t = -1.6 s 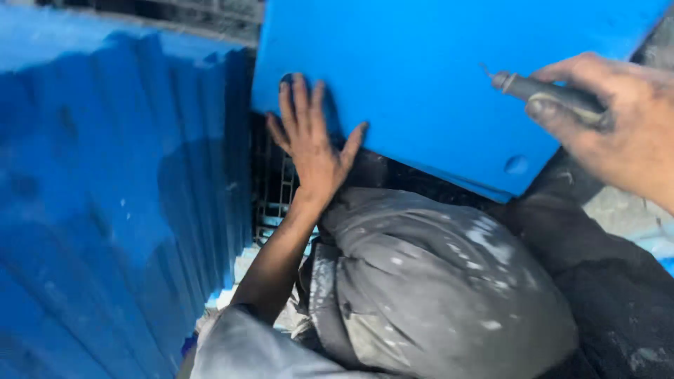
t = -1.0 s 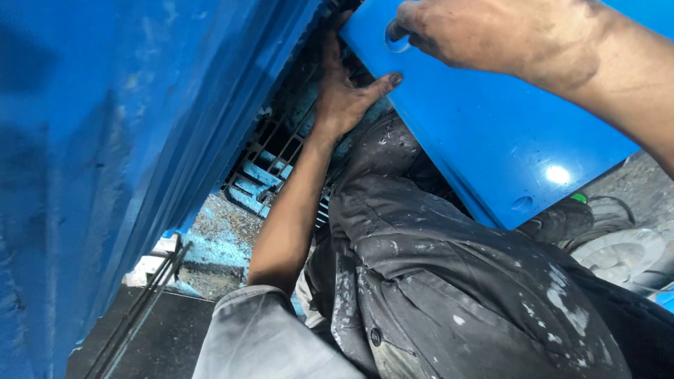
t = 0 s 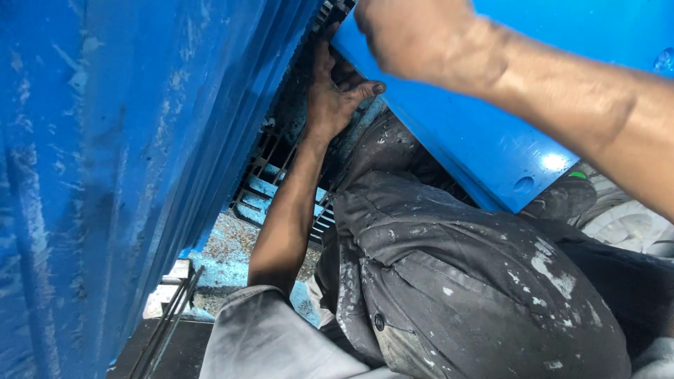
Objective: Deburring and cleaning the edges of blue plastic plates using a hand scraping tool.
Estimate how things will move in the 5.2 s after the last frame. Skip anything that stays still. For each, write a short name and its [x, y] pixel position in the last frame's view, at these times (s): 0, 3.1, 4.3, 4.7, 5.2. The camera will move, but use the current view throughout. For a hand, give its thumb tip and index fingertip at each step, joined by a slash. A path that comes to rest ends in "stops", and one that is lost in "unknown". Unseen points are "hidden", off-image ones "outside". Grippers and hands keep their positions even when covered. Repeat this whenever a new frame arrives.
blue plastic plate with corner holes: [521, 74] [566, 101] [598, 197] outside outside
grey hand deburring tool: hidden [637, 242] [585, 271] [587, 275] [563, 245]
left hand: [375, 91]/[324, 42] [487, 121]/[523, 74] [484, 289]/[497, 288] outside/[615, 377] outside/[643, 374]
right hand: [379, 38]/[378, 31] [637, 247]/[617, 259] [584, 269]/[589, 267] [595, 276]/[597, 269] [565, 246]/[563, 241]

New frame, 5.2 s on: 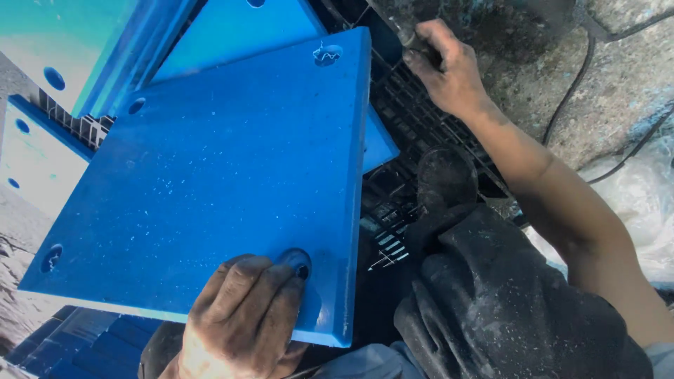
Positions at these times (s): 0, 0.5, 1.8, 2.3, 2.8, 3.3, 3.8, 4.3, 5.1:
blue plastic plate with corner holes: [221, 179] [220, 157] [225, 123] [224, 125] [223, 128] [222, 128] [221, 134] [225, 134] [220, 134]
grey hand deburring tool: [416, 44] [395, 37] [384, 143] [380, 56] [383, 67] [380, 79] [386, 156] [386, 75] [383, 106]
left hand: [304, 328]/[294, 279] [304, 291]/[293, 250] [298, 232]/[289, 197] [302, 231]/[292, 197] [308, 226]/[294, 193] [308, 228]/[294, 193] [307, 220]/[290, 190] [306, 224]/[292, 190] [303, 219]/[291, 188]
right hand: [405, 55]/[416, 38] [384, 46]/[382, 24] [372, 144]/[370, 117] [370, 64]/[369, 44] [372, 77]/[371, 58] [372, 89]/[371, 70] [376, 157]/[372, 132] [378, 81]/[377, 63] [374, 112]/[370, 87]

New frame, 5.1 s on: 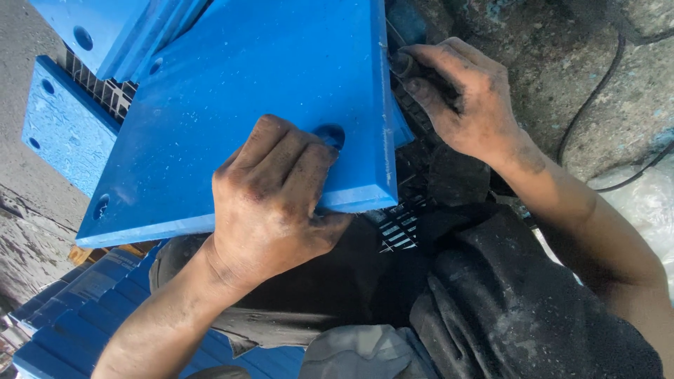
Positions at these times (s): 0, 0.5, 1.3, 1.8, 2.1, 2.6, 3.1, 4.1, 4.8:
blue plastic plate with corner holes: [258, 95] [258, 96] [259, 100] [263, 100] [266, 99] [270, 100] [275, 103] [267, 103] [263, 104]
grey hand deburring tool: [423, 76] [420, 50] [438, 86] [421, 60] [421, 66] [427, 124] [447, 84] [423, 57] [425, 100]
left hand: [338, 190]/[329, 155] [343, 190]/[330, 156] [336, 180]/[329, 150] [353, 185]/[330, 154] [357, 186]/[332, 156] [349, 183]/[332, 156] [354, 188]/[336, 158] [353, 193]/[335, 159] [355, 196]/[335, 163]
right hand: [412, 82]/[411, 54] [418, 60]/[414, 28] [431, 100]/[431, 74] [420, 74]/[416, 41] [417, 83]/[416, 52] [419, 131]/[418, 100] [433, 91]/[439, 67] [427, 69]/[416, 45] [423, 100]/[420, 80]

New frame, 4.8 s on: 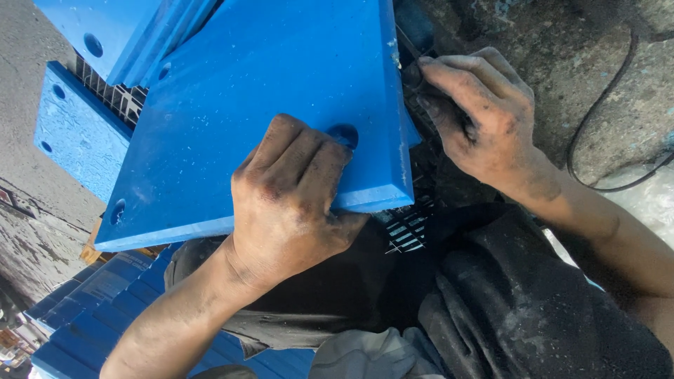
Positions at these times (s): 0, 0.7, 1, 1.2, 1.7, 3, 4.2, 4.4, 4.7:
blue plastic plate with corner holes: [271, 97] [276, 100] [266, 102] [264, 102] [256, 105] [349, 103] [393, 76] [390, 78] [398, 76]
grey hand deburring tool: [432, 93] [464, 99] [438, 111] [437, 115] [443, 169] [435, 23] [406, 30] [404, 27] [410, 35]
left hand: [363, 189]/[343, 155] [356, 181]/[342, 152] [362, 187]/[341, 153] [360, 185]/[339, 152] [368, 184]/[339, 153] [383, 231]/[359, 199] [385, 195]/[362, 147] [382, 195]/[359, 150] [399, 195]/[372, 144]
right hand: [429, 94]/[427, 72] [447, 111]/[459, 85] [424, 120]/[425, 95] [427, 123]/[429, 102] [431, 175]/[433, 152] outside [397, 8]/outside [392, 7]/outside [399, 20]/[398, 0]

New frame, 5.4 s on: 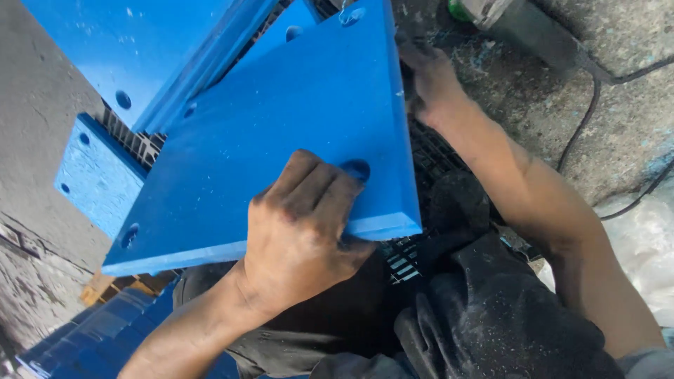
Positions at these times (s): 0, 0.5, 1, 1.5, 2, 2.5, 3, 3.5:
blue plastic plate with corner holes: [279, 132] [260, 158] [281, 164] [302, 168] [304, 165] [331, 148] [359, 139] [311, 137]
grey hand deburring tool: [409, 74] [428, 89] [383, 83] [467, 22] [481, 84] [547, 182] [544, 214] [475, 214]
left hand: [358, 226]/[356, 185] [353, 245]/[352, 223] [387, 267]/[391, 257] [383, 289]/[394, 270] [328, 269]/[306, 250] [420, 257]/[424, 228] [430, 264]/[448, 237] [412, 242]/[412, 231]
right hand: [404, 52]/[396, 54] [392, 99]/[411, 103] [361, 106]/[362, 68] [432, 30]/[436, 21] [456, 104]/[465, 90] [523, 204]/[534, 195] [513, 224]/[517, 222] [465, 240]/[459, 210]

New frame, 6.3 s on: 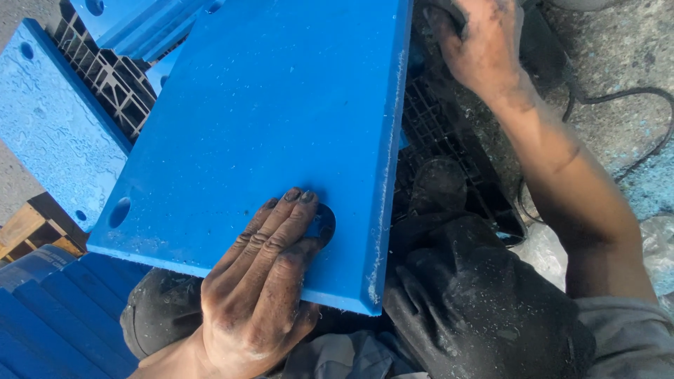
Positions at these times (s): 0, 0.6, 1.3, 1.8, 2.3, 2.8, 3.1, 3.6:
blue plastic plate with corner holes: [274, 132] [265, 144] [262, 149] [256, 149] [261, 156] [257, 150] [258, 151] [262, 158]
grey hand deburring tool: [448, 15] [425, 100] [433, 78] [424, 96] [444, 102] [429, 94] [429, 125] [439, 91]
left hand: [325, 276]/[312, 248] [317, 270]/[311, 239] [317, 266]/[313, 235] [314, 263]/[311, 231] [312, 262]/[313, 226] [317, 257]/[315, 222] [318, 254]/[316, 221] [325, 252]/[316, 225]
right hand: [437, 18]/[431, 1] [421, 109]/[415, 78] [423, 84]/[419, 63] [419, 109]/[414, 83] [423, 109]/[427, 92] [417, 101]/[415, 84] [415, 126]/[415, 111] [424, 96]/[422, 79]

